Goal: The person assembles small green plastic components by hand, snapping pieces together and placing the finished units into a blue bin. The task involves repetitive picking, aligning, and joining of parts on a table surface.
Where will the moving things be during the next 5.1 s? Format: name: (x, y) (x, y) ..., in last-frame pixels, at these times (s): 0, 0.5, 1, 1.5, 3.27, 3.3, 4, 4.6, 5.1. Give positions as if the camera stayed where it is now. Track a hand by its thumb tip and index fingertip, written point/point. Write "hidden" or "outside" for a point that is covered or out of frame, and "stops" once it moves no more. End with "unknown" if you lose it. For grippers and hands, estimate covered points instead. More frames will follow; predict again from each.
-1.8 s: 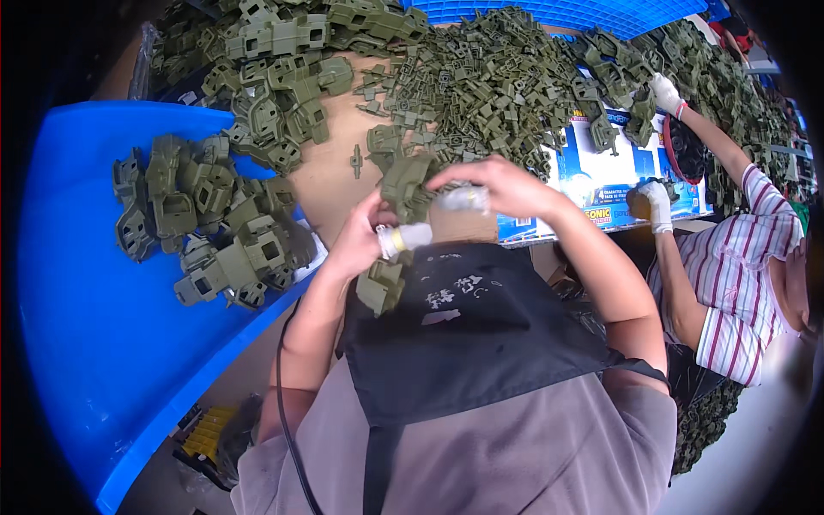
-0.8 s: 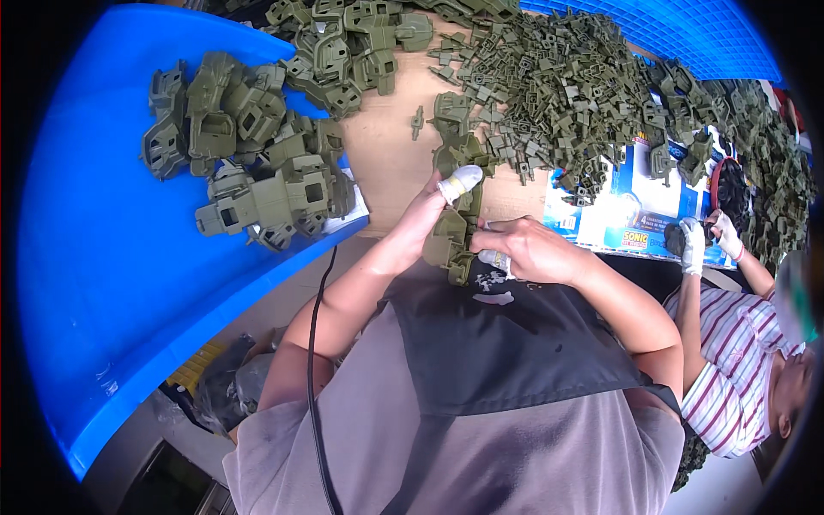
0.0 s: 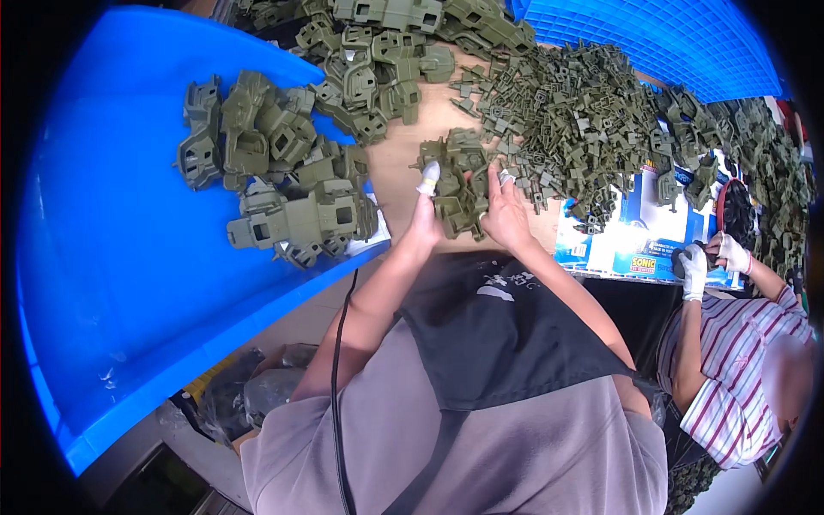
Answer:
green plastic toy chassis: (451, 200) (469, 191) (463, 193) (460, 257) (504, 233) (504, 238) (523, 231) hidden hidden
green toy vehicle body shell: (471, 165) (469, 159) (464, 173) (465, 266) (513, 214) (514, 221) (537, 216) hidden hidden
green plastic toy chassis: (299, 219) (299, 219) (299, 219) (299, 219) (299, 219) (299, 219) (299, 219) (299, 219) (299, 188)
left hand: (432, 166)/(460, 165) (477, 183)/(442, 138) (449, 193)/(437, 155) (471, 271)/(508, 235) (506, 254)/(487, 166) (510, 258)/(499, 169) (491, 256)/(465, 165) (423, 247)/(397, 212) (355, 241)/(353, 219)
right hand: (483, 210)/(495, 165) (485, 231)/(506, 178) (507, 240)/(506, 197) (528, 278)/(516, 237) (529, 239)/(550, 159) (534, 243)/(561, 157) (573, 261)/(586, 196) (704, 141)/(730, 143) (375, 208)/(339, 173)

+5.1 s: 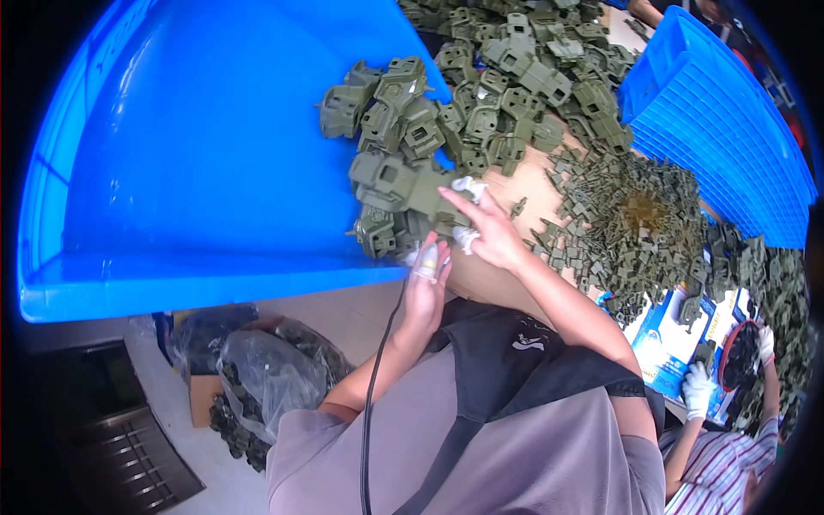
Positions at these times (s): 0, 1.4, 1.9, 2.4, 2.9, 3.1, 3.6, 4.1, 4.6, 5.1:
green plastic toy chassis: (407, 187) (605, 298) (562, 275) (522, 262) (538, 272) (549, 278) (549, 263) (552, 274) (541, 282) (517, 262)
left hand: (427, 254)/(430, 235) (567, 290)/(555, 227) (516, 304)/(534, 235) (499, 248)/(520, 230) (534, 238)/(546, 248) (557, 260)/(557, 249) (559, 250)/(559, 228) (563, 284)/(578, 246) (534, 288)/(541, 265) (516, 226)/(530, 237)
right hand: (459, 234)/(444, 191) (613, 326)/(579, 294) (544, 309)/(590, 269) (595, 292)/(611, 273) (634, 323)/(638, 315) (621, 302)/(634, 287) (603, 267)/(605, 244) (599, 289)/(594, 263) (588, 301)/(578, 274) (624, 334)/(633, 324)

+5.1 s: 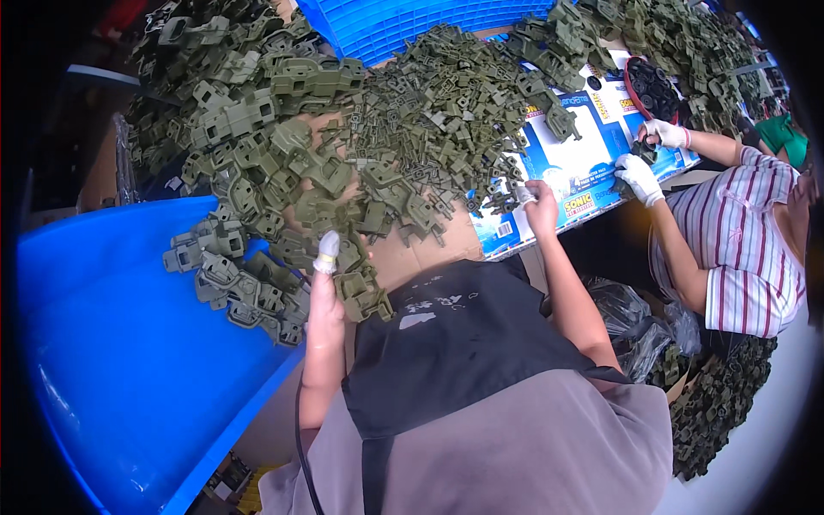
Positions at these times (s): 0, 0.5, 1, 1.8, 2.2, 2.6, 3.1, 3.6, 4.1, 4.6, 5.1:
green plastic toy chassis: (353, 268) (376, 268) (390, 278) (387, 281) (344, 253) (361, 249) (374, 248) (388, 304) (387, 298) (388, 300) (392, 287)
green toy vehicle body shell: (397, 200) (397, 200) (397, 200) (397, 200) (391, 185) (333, 236) (360, 241) (381, 315) (382, 308) (382, 311) (379, 301)
left hand: (327, 243)/(351, 233) (351, 244)/(376, 236) (367, 246)/(388, 240) (375, 256)/(385, 245) (317, 243)/(334, 231) (364, 235)/(329, 219) (356, 262)/(270, 236) (402, 308)/(407, 262) (400, 307)/(413, 261) (404, 313)/(413, 263) (387, 312)/(364, 264)
right hand: (527, 201)/(527, 186) (478, 288)/(457, 277) (453, 295)/(431, 289) (431, 305)/(410, 301) (423, 220)/(427, 180) (395, 275)/(384, 224) (426, 255)/(415, 206) (439, 293)/(416, 265) (444, 295)/(424, 266) (437, 296)/(421, 266) (405, 289)/(385, 239)

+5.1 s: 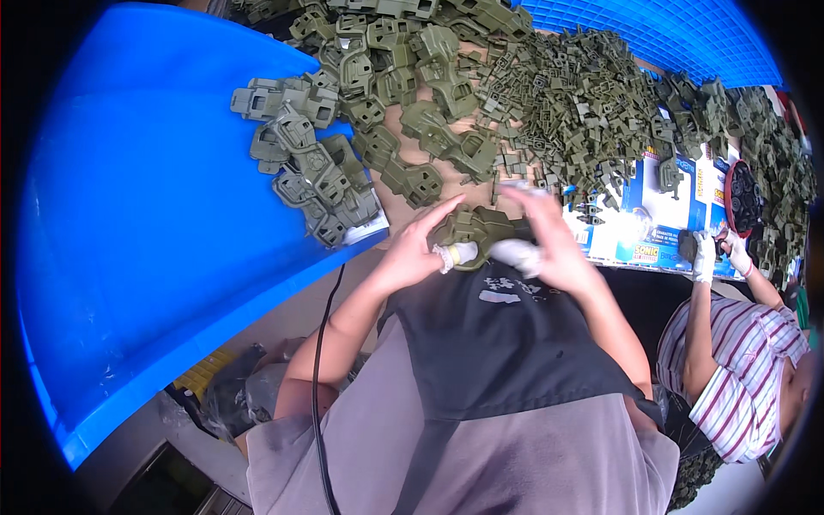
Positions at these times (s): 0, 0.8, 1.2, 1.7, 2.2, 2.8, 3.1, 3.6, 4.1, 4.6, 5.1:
green plastic toy chassis: (479, 234) (507, 201) (508, 232) (530, 242) (555, 226) hidden hidden hidden hidden hidden hidden
green toy vehicle body shell: (479, 242) (500, 204) (512, 220) (536, 231) (560, 215) hidden hidden hidden hidden hidden hidden
left hand: (461, 256)/(462, 198) (500, 223)/(461, 139) (505, 233)/(516, 176) (492, 267)/(471, 169) (517, 238)/(509, 152) (485, 142)/(465, 107) (509, 147)/(461, 92) (518, 198)/(509, 110) (493, 162)/(432, 98) (469, 144)/(485, 122) (446, 126)/(454, 108)
right hand: (500, 242)/(507, 186) (521, 211)/(525, 147) (530, 246)/(532, 174) (572, 262)/(583, 206) (591, 246)/(605, 196) (742, 170)/(744, 167) (723, 142)/(741, 131) (512, 214)/(503, 206) (482, 188)/(480, 178) (464, 193)/(466, 182) (462, 168)/(459, 158)

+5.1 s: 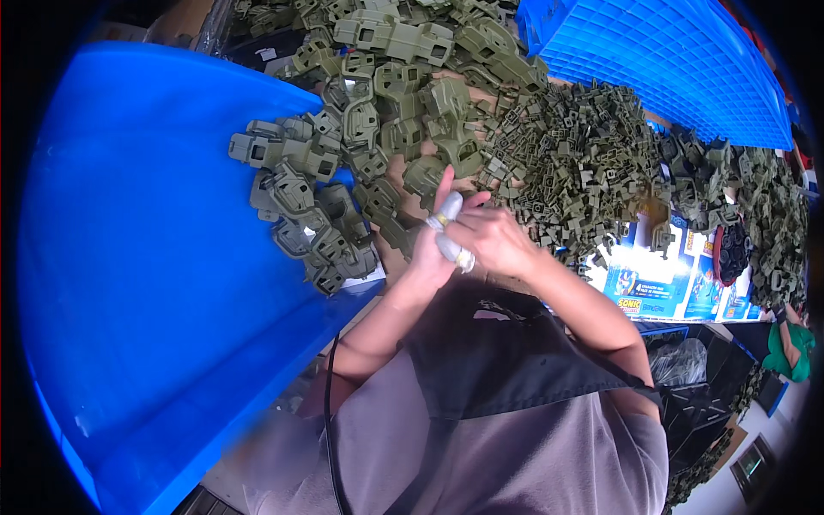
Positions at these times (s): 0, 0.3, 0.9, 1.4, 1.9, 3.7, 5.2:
green plastic toy chassis: (451, 126) (445, 121) (498, 230) (451, 239) (466, 286) (432, 270) (462, 299)
left hand: (448, 198)/(457, 173) (443, 181)/(414, 132) (486, 261)/(454, 186) (421, 242)/(433, 203) (478, 269)/(482, 232) (414, 241)/(441, 243) (473, 260)/(481, 248)
right hand: (460, 243)/(459, 234) (470, 157)/(477, 139) (512, 265)/(523, 203) (570, 233)/(586, 225) (531, 269)/(527, 252) (508, 258)/(512, 246) (500, 329)/(482, 324)

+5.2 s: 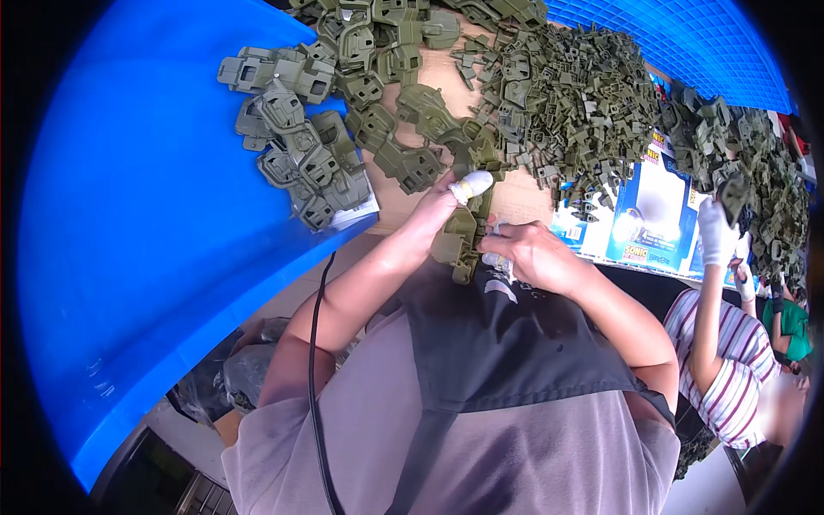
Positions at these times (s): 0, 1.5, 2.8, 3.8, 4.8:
green plastic toy chassis: (469, 212) (490, 139) (461, 232) (487, 224) (533, 231)
green toy vehicle body shell: hidden (490, 115) (465, 239) (485, 230) (544, 220)
left hand: (477, 177)/(484, 169) (487, 128)/(456, 90) (479, 256)/(504, 204) (448, 250)/(457, 196) (513, 238)/(529, 165)
right hand: (509, 255)/(489, 249) (507, 171)/(534, 118) (514, 261)/(514, 214) (453, 258)/(451, 198) (558, 239)/(572, 181)

